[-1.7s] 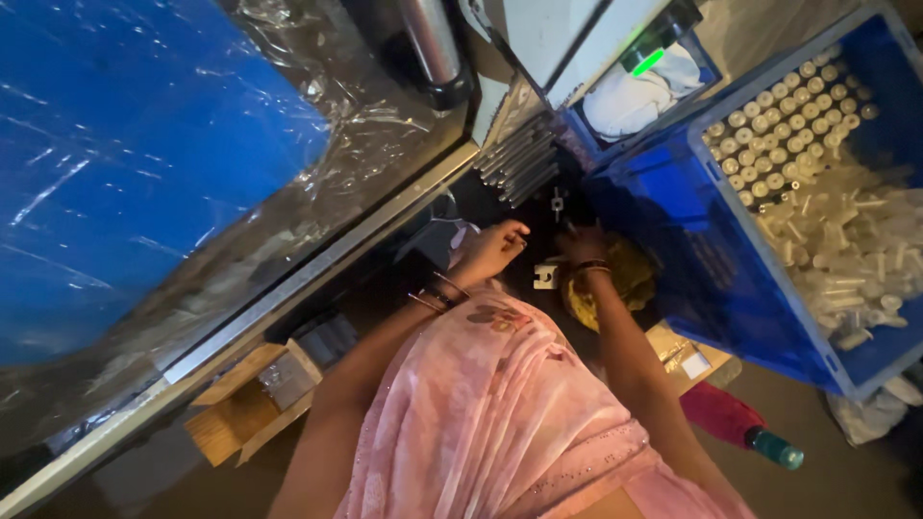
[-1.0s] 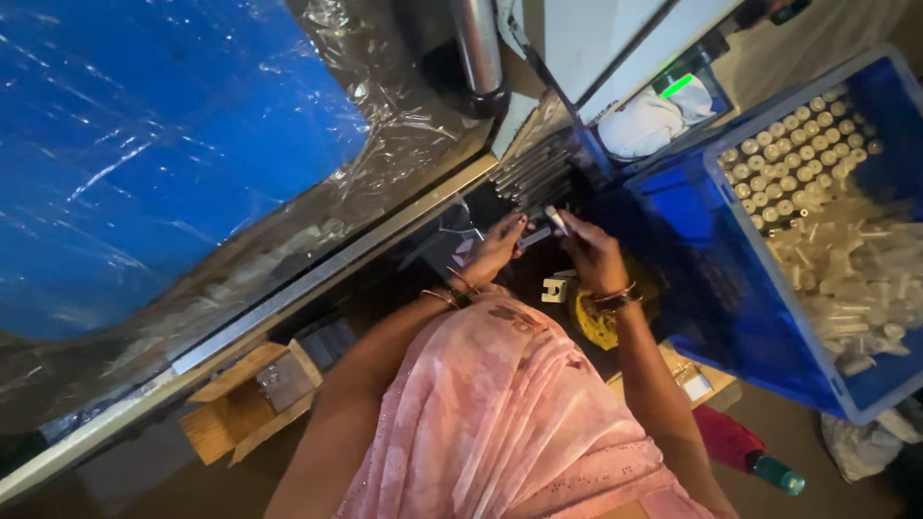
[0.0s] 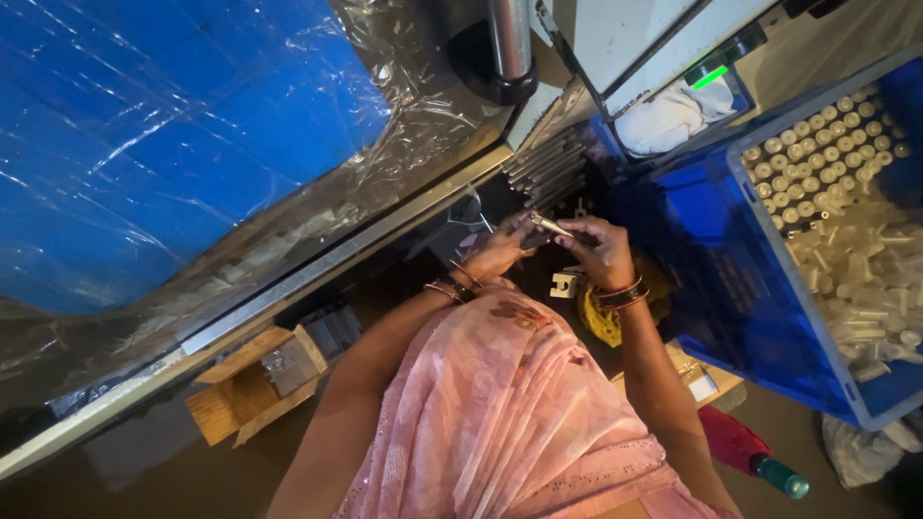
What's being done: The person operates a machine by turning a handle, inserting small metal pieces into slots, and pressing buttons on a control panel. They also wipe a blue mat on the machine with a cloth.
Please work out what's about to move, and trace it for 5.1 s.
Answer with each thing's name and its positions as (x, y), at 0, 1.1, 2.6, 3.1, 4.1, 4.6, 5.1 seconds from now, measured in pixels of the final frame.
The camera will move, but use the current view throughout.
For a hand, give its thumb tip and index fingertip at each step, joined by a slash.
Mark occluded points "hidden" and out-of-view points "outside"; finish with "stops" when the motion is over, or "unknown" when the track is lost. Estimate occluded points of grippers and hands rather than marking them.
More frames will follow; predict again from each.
machined metal pin: (551, 226) (581, 215) (569, 272) (607, 231) (560, 252) (580, 248) (588, 262)
flat steel snap gauge: (532, 238) (575, 236) (527, 255) (572, 240) (557, 242) (543, 229) (526, 247)
H-shaped steel snap gauge: (564, 285) (564, 285) (564, 285) (564, 285) (564, 285) (564, 285) (580, 275)
left hand: (536, 220)/(541, 208) (552, 244)/(567, 239) (541, 223)/(545, 230) (577, 248)/(578, 256) (560, 218)/(561, 238) (534, 203)/(554, 220) (538, 214)/(546, 231)
right hand: (560, 240)/(560, 223) (556, 236)/(579, 234) (555, 281)/(564, 259) (574, 250)/(588, 240) (558, 253)/(555, 247) (556, 258)/(577, 261) (558, 267)/(578, 259)

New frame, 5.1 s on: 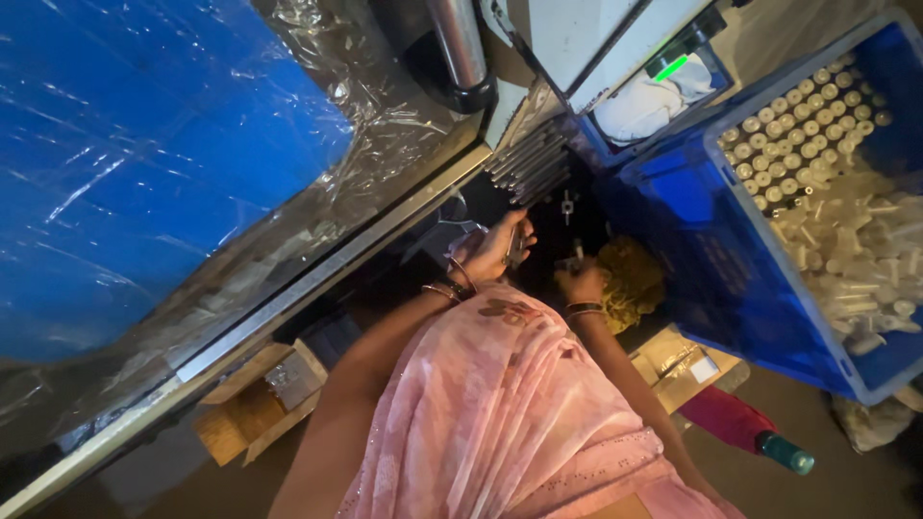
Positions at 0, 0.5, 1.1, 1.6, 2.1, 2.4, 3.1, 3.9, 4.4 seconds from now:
machined metal pin: (578, 252) (543, 229) (555, 218) (552, 226) (525, 244) (520, 248) (531, 255) (591, 219) (561, 259)
flat steel snap gauge: (515, 242) (518, 253) (519, 268) (516, 269) hidden hidden hidden (485, 213) (506, 236)
H-shaped steel snap gauge: (571, 267) (542, 241) (556, 244) (553, 249) hidden hidden hidden (569, 269) hidden
left hand: (524, 208)/(533, 225) (538, 224)/(547, 234) (547, 231)/(545, 251) (543, 234)/(544, 250) (536, 241)/(538, 223) (539, 215)/(520, 225) (558, 223)/(534, 235) (485, 176)/(491, 199) (511, 201)/(509, 217)
right hand: (548, 260)/(568, 251) (531, 250)/(543, 233) (528, 252)/(556, 208) (527, 250)/(549, 220) (526, 256)/(523, 238) (518, 262)/(520, 241) (525, 265)/(532, 250) (566, 232)/(587, 236) (550, 261)/(564, 252)

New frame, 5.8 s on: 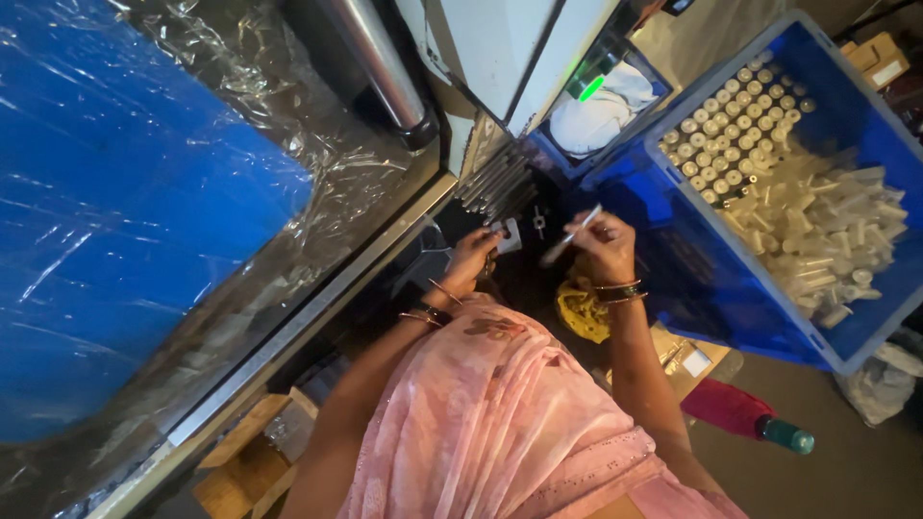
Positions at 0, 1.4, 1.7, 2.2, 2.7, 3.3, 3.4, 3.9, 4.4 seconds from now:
machined metal pin: (574, 234) (538, 248) (524, 252) (531, 271) (558, 260) (597, 241) (617, 247) (807, 157) (771, 163)
flat steel snap gauge: (487, 262) (510, 278) (496, 283) hidden hidden hidden hidden hidden hidden
H-shaped steel snap gauge: (506, 236) (523, 247) (518, 261) (527, 266) (553, 264) (542, 252) (548, 248) hidden hidden
left hand: (501, 234)/(504, 237) (527, 271)/(526, 233) (517, 251)/(523, 261) (534, 252)/(523, 257) (557, 246)/(554, 270) (550, 252)/(550, 242) (563, 243)/(565, 236) (748, 178)/(797, 138) (717, 176)/(758, 130)
right hand: (576, 227)/(575, 214) (509, 258)/(521, 250) (530, 263)/(520, 257) (518, 279)/(521, 281) (546, 265)/(556, 280) (607, 259)/(604, 237) (627, 256)/(629, 242) (828, 139)/(847, 140) (789, 141)/(812, 141)

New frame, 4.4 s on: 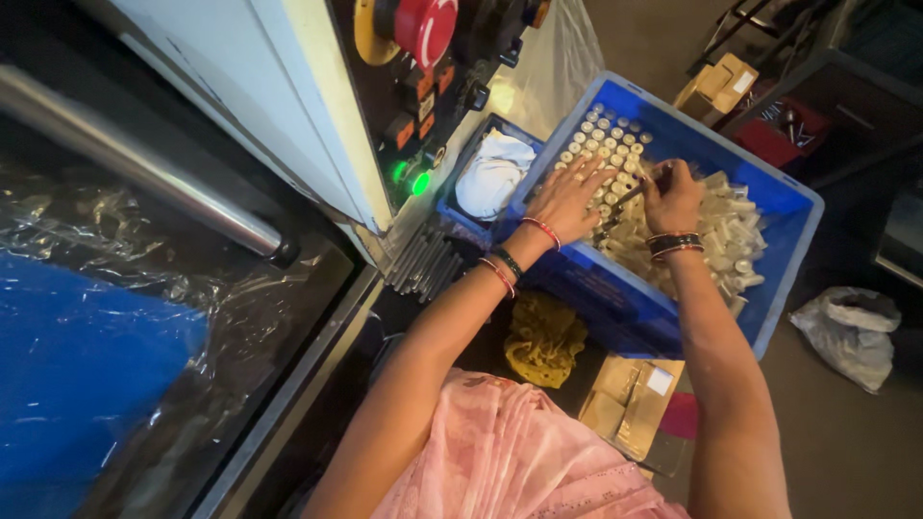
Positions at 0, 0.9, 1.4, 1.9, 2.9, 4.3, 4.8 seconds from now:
left hand: (595, 214)/(612, 169) (591, 195)/(634, 146) unknown
right hand: (641, 171)/(658, 167) (625, 120)/(635, 114) unknown

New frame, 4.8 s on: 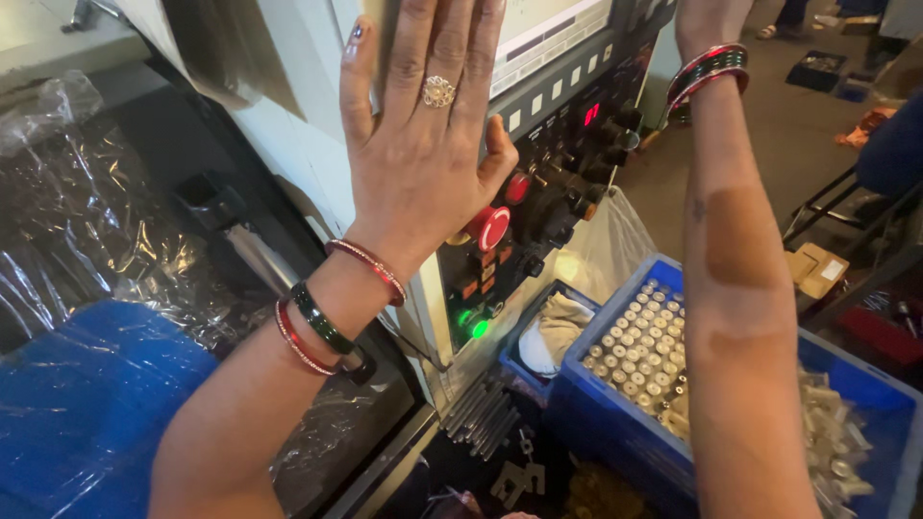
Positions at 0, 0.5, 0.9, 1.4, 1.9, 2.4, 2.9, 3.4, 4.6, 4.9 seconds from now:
H-shaped steel snap gauge: (532, 477) (532, 477) (532, 477) (532, 477) (532, 477) (531, 488) (534, 498) (536, 509) stops
left hand: (489, 115)/outside (490, 114)/(490, 2) (492, 114)/(489, 2) (475, 124)/(478, 30) (500, 220)/(495, 174) (527, 490)/(533, 459) (511, 509)/(513, 491) (520, 515)/(524, 479) (480, 501)/(477, 476) (489, 491)/(468, 484)

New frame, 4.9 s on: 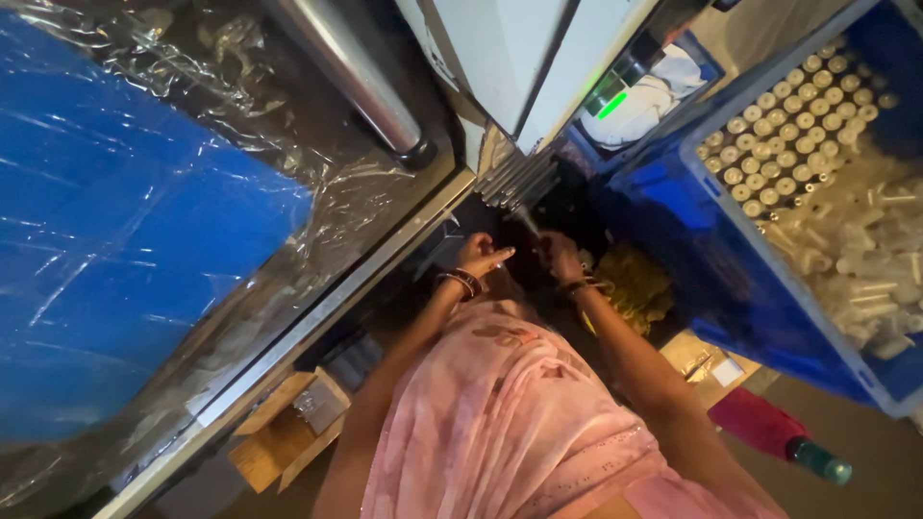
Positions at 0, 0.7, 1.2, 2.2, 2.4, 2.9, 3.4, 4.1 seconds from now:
yellow cloth: (632, 285) (632, 285) (632, 285) (633, 291) (621, 298) (641, 278) (592, 267) (515, 292)
plain steel rod: (528, 223) (579, 243) (508, 281) (542, 263) stops
left hand: (521, 244)/(499, 233) (479, 214)/(446, 221) (491, 221)/(507, 240) (550, 187)/(558, 202) (588, 210)/(597, 235) (617, 226)/(648, 249) (582, 215)/(601, 214) (510, 244)/(532, 242)
right hand: (530, 225)/(526, 219) (587, 247)/(585, 246) (556, 241)/(560, 236) (597, 282)/(618, 264) (621, 281)/(631, 267) (654, 229)/(632, 218) (592, 224)/(566, 221) (495, 243)/(491, 227)

